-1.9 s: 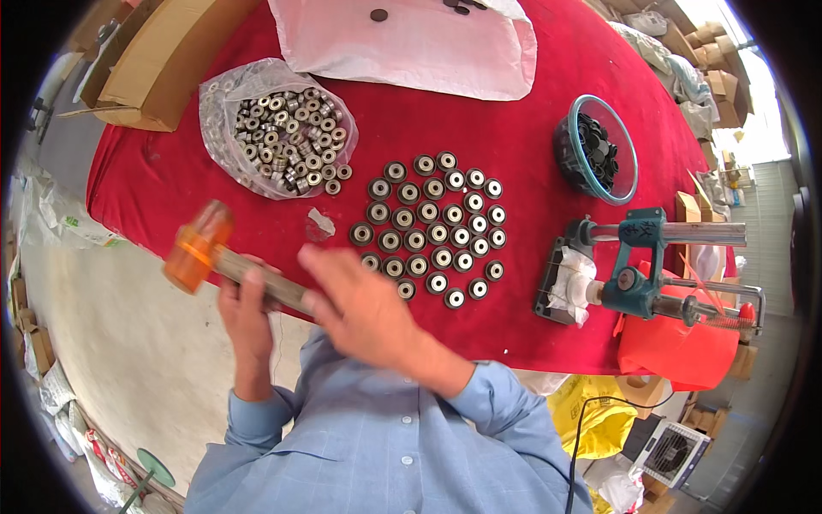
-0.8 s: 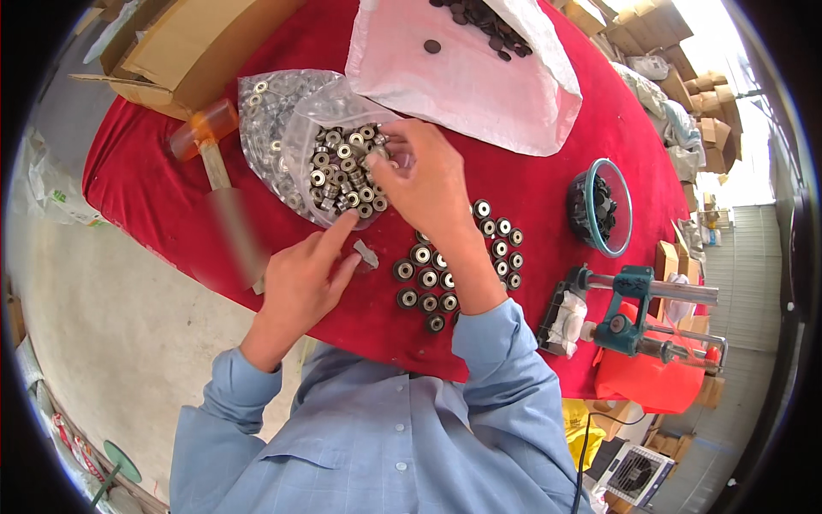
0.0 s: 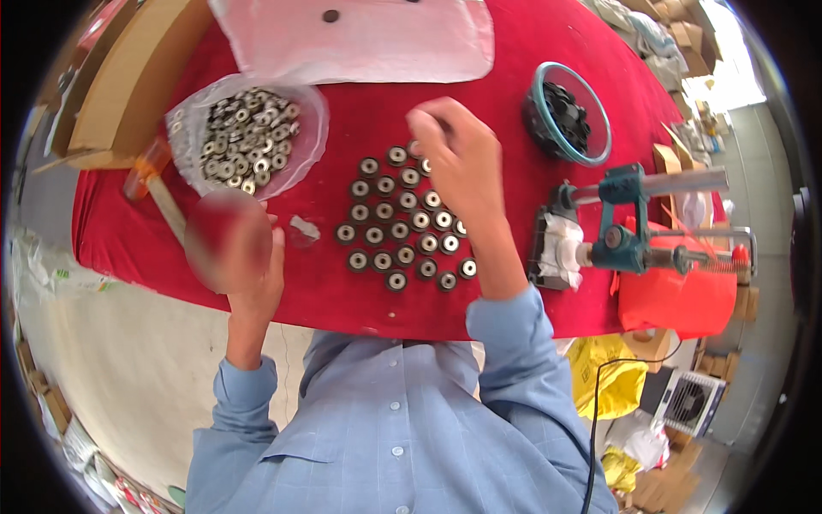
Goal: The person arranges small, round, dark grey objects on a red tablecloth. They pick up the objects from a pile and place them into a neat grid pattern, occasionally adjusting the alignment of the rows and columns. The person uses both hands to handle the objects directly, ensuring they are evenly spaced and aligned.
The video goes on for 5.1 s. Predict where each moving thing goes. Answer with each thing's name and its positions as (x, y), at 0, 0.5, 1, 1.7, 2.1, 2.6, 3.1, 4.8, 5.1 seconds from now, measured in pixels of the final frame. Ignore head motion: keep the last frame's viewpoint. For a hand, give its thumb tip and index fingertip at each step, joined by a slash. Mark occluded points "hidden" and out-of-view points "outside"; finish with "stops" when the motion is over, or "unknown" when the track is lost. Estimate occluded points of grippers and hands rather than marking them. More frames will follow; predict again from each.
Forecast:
handful of dark grey caps: hidden hidden hidden hidden hidden (556, 117) (543, 110) (477, 96) (436, 160)
left hand: (287, 236)/(266, 204) (389, 244)/(358, 179) (394, 185)/(392, 128) (403, 202)/(412, 146) (477, 154)/(496, 112) (545, 148)/(567, 105) (537, 136)/(541, 104) (501, 101)/(496, 83) (457, 163)/(449, 141)
right hand: (418, 123)/(415, 122) (410, 239)/(458, 197) (435, 174)/(446, 140) (454, 183)/(456, 150) (460, 167)/(460, 150) (453, 171)/(454, 161) (453, 174)/(452, 162) (458, 170)/(466, 137) (424, 195)/(439, 137)

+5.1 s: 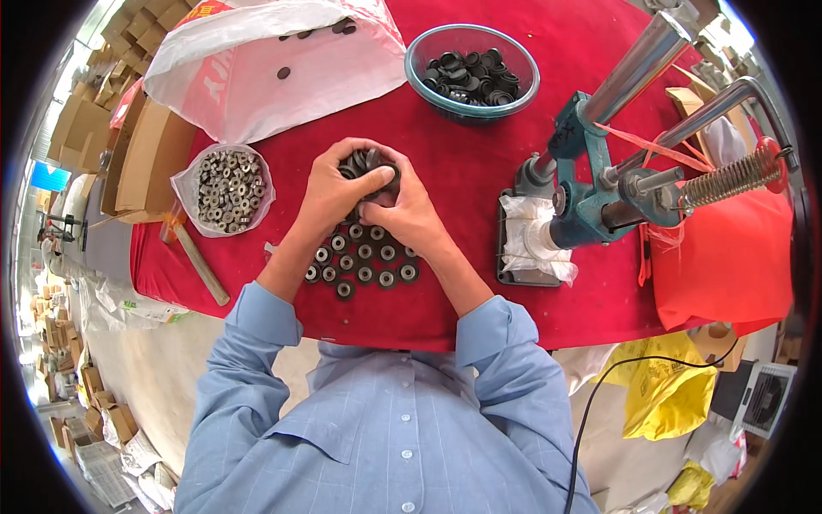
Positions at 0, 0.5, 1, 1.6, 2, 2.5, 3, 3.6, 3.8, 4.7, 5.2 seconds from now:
handful of dark grey caps: (369, 172) (351, 197) (347, 204) (349, 224) (339, 227) (351, 220) (351, 220) hidden hidden hidden hidden
small handful of dark grey caps: hidden hidden hidden hidden hidden hidden hidden (471, 78) (475, 84) (352, 209) (342, 207)
round dark grey cap: hidden hidden (325, 145) (325, 145) (325, 145) (327, 145) (338, 177) hidden hidden hidden hidden
left hand: (385, 170)/(379, 152) (335, 184)/(337, 163) (332, 195)/(334, 174) (329, 219)/(331, 197) (326, 229)/(331, 212) (324, 157)/(321, 137) (339, 186)/(341, 157) (472, 102)/(471, 69) (478, 99)/(480, 79) (356, 198)/(351, 195) (288, 222)/(296, 209)
right hand: (359, 207)/(375, 150) (368, 207)/(364, 174) (380, 210)/(359, 168) (380, 221)/(355, 192) (352, 243)/(339, 218) (388, 189)/(388, 170) (419, 169)/(415, 157) (418, 174)/(413, 165) (420, 174)/(416, 163) (363, 217)/(355, 196) (426, 248)/(419, 236)

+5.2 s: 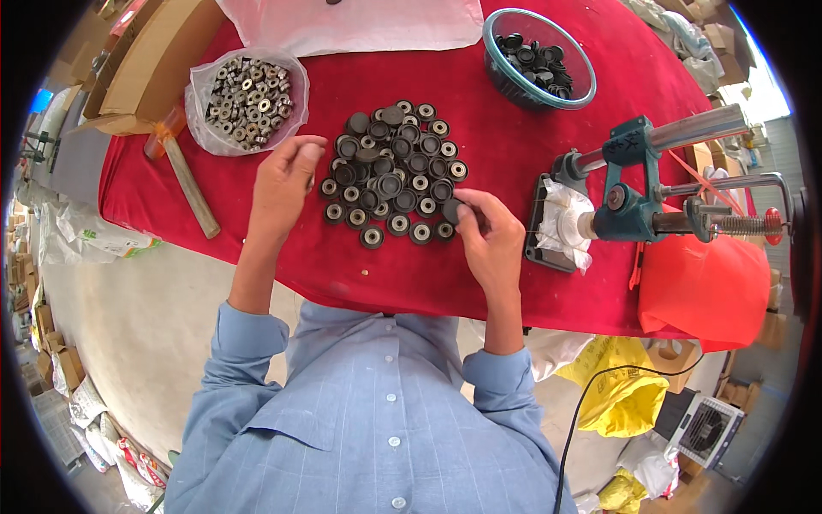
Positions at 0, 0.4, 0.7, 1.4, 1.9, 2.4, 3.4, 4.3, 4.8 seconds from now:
round dark grey cap: (453, 211) (465, 227) (444, 228) stops
round dark grey cap: hidden (281, 200) (293, 208) (305, 213) (322, 208) (334, 213) (340, 219) hidden hidden
round dark grey cap: hidden hidden hidden (445, 192) (446, 191) (444, 206) (425, 229) (420, 235) hidden
round dark grey cap: hidden hidden hidden hidden hidden hidden hidden (358, 207) (346, 226)
left hand: (313, 151)/(322, 140) (285, 209)/(284, 181) (290, 215)/(295, 190) (309, 227)/(310, 198) (333, 225)/(340, 200) (326, 237)/(342, 211) (331, 255)/(340, 217) (362, 218)/(359, 189) (360, 240)/(370, 217)
right hand: (462, 210)/(458, 196) (460, 239)/(466, 219) (439, 239)/(447, 222) (457, 266)/(451, 228) (443, 201)/(456, 183) (447, 217)/(456, 205) (426, 243)/(424, 233) (426, 263)/(419, 245) (407, 211)/(418, 192)

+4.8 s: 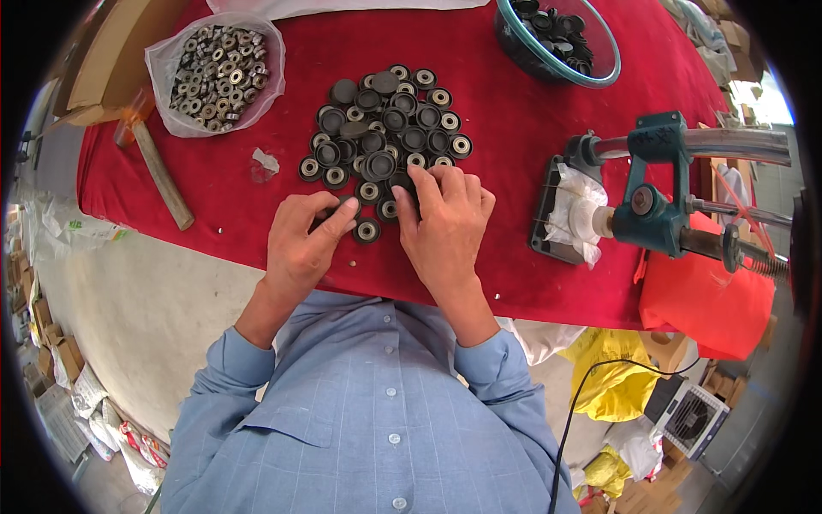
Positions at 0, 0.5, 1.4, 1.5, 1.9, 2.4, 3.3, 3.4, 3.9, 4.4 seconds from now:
round dark grey cap: (330, 213) (346, 208) (348, 216) (347, 216) hidden hidden (343, 219) (343, 219) hidden hidden
round dark grey cap: (401, 184) (403, 179) (368, 232) (367, 233) (370, 232) (367, 231) (369, 235) (367, 234) (371, 240) hidden
round dark grey cap: hidden hidden (377, 192) (377, 192) (378, 191) (364, 189) (327, 197) (331, 193) (386, 204) (392, 207)
left hand: (347, 225)/(357, 202) (339, 229)/(352, 211) (342, 238)/(354, 220) (343, 237)/(353, 220) (364, 207)/(364, 177) (360, 203)/(360, 178) (318, 211)/(316, 192) (318, 207)/(316, 191) (377, 220)/(387, 207) (386, 227)/(396, 212)
right hand: (399, 193)/(413, 172) (397, 192)/(407, 161) (374, 253)/(370, 237) (374, 256)/(371, 240) (373, 255)/(371, 236) (372, 256)/(372, 235) (372, 265)/(371, 245) (373, 265)/(370, 241) (439, 242)/(436, 218) (451, 205)/(448, 181)

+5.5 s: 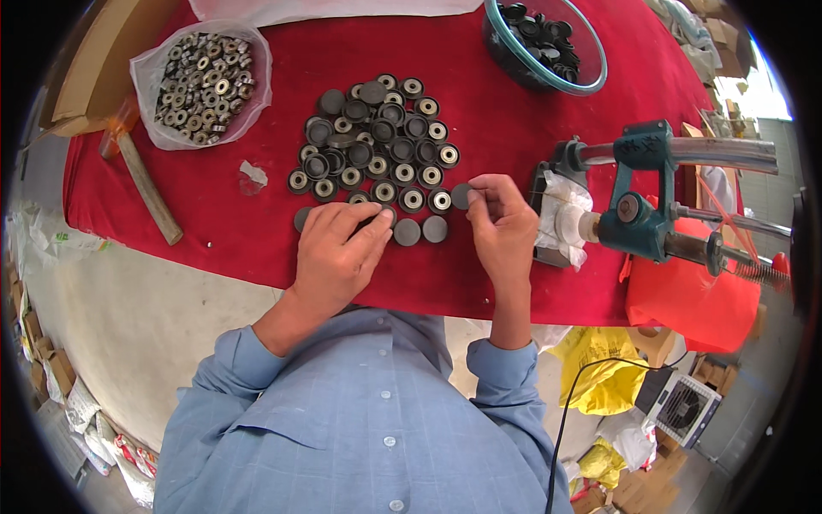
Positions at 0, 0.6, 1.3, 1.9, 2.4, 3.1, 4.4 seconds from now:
round dark grey cap: (462, 197) (468, 200) (441, 203) stops
left hand: (383, 235)/(391, 216) (380, 245)/(394, 221) (370, 263)/(382, 224) (363, 267)/(377, 229) (360, 270)/(365, 239) (361, 268)/(364, 233) (288, 181)/(280, 160)
right hand: (471, 194)/(473, 185) (461, 212)/(465, 189) (443, 230)/(437, 200) (453, 228)/(448, 194) (385, 253)/(378, 223) (379, 261)/(378, 236) (372, 200)/(367, 182)

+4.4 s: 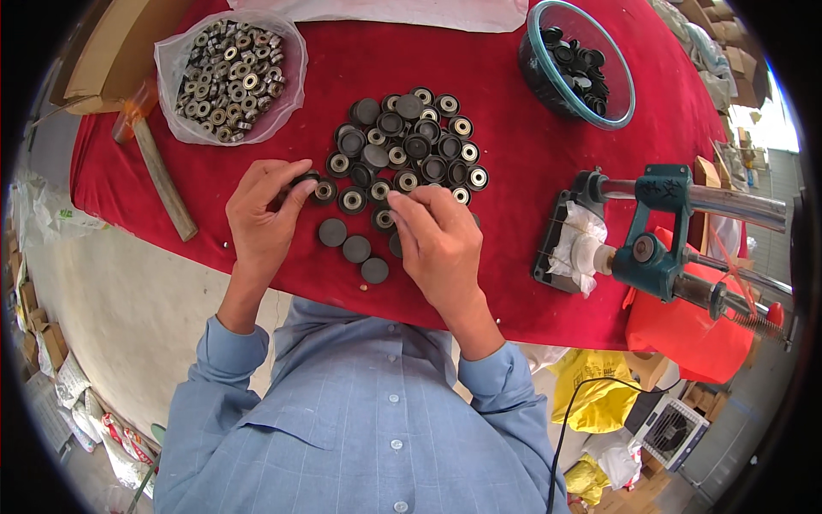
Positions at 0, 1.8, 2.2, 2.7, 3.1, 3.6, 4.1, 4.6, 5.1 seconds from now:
round dark grey cap: (304, 181) (324, 188) (324, 187) (324, 188) hidden hidden hidden hidden (321, 187)
round dark grey cap: hidden (407, 182) (406, 185) (450, 212) (436, 216) stops
round dark grey cap: hidden hidden hidden (361, 174) (361, 174) (347, 182) (346, 181) (347, 195) (351, 201)
left hand: (313, 186)/(307, 164) (296, 222)/(325, 194) (300, 222)/(327, 193) (303, 219)/(326, 191) (338, 197)/(348, 161) (350, 185)/(351, 167) (347, 183)/(346, 166) (342, 205)/(355, 188) (341, 233)/(348, 209)
right hand: (398, 214)/(396, 197) (439, 189)/(452, 162) (401, 191)/(409, 168) (447, 216)/(455, 199) (439, 239)/(434, 220) (438, 256)/(433, 228) (436, 250)/(431, 222) (443, 234)/(436, 210) (454, 177)/(461, 154)

